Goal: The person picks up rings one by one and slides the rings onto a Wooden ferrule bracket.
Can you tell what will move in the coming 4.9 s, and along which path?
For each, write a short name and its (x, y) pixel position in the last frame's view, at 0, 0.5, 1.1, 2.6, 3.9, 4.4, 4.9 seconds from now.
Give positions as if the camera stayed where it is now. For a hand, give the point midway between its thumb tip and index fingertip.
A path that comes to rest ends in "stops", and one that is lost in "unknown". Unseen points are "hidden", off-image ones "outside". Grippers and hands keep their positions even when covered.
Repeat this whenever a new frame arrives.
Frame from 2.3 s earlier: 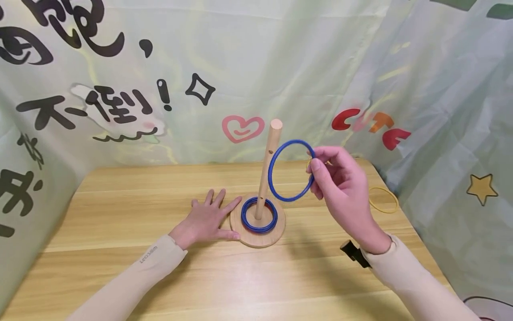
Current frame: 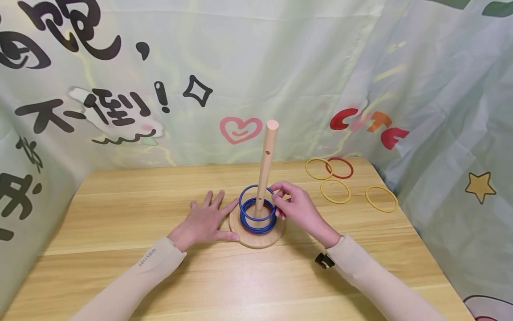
blue plastic ring: (258, 202) (259, 214) stops
yellow plastic ring: (336, 191) (336, 191) (336, 191) (334, 193) (305, 192) (292, 155) (270, 145)
right hand: (275, 194) (275, 204) (293, 203) (335, 205) (322, 178) (310, 142) (293, 136)

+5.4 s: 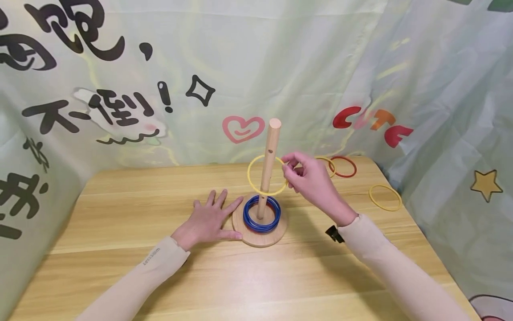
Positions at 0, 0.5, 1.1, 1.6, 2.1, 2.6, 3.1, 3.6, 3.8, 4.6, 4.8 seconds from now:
yellow plastic ring: (268, 175) (265, 203) (266, 208) stops
yellow plastic ring: (323, 167) (323, 167) (323, 167) (323, 167) (321, 167) (320, 179) (316, 194) (309, 212) (295, 201) (276, 139) (273, 147)
right hand: (285, 166) (282, 193) (284, 202) (319, 181) (322, 180) (321, 188) (322, 195) (314, 196) (312, 187) (304, 133) (298, 141)

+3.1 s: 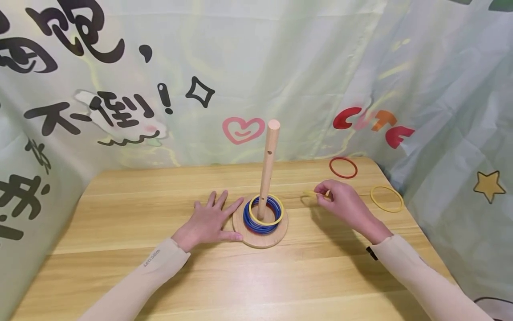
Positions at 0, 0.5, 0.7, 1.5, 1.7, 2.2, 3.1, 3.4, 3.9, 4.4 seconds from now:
yellow plastic ring: (316, 195) (308, 213) (294, 202) (274, 140) (272, 148) (267, 178) (267, 209) stops
right hand: (323, 196) (314, 197) (312, 188) (303, 134) (297, 142) (286, 172) (284, 200) (304, 191) (344, 175) (340, 183)

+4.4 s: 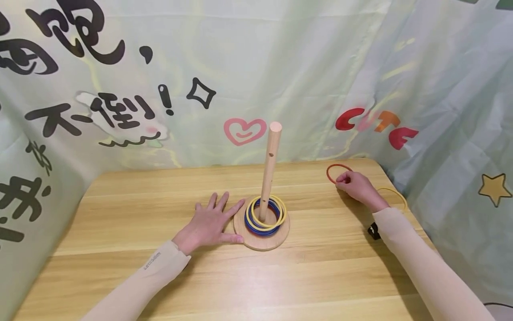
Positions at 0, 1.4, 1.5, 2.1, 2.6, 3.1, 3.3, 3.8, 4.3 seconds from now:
red plastic ring: (340, 175) (314, 205) (310, 210) (289, 194) (279, 141) (272, 156) (269, 170) (267, 199) (267, 210)
right hand: (342, 184) (321, 192) (317, 194) (306, 170) (302, 119) (292, 141) (286, 157) (282, 186) (281, 199)

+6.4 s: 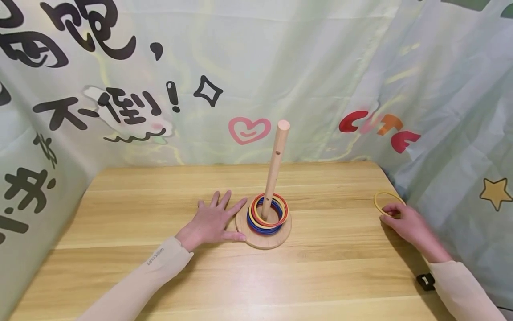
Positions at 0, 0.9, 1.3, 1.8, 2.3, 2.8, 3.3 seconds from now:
yellow plastic ring: (390, 205) (358, 210) (328, 226) (302, 192) (284, 137) (274, 172) (268, 199)
right hand: (389, 215) (364, 212) (338, 211) (327, 175) (312, 128) (295, 164) (287, 191)

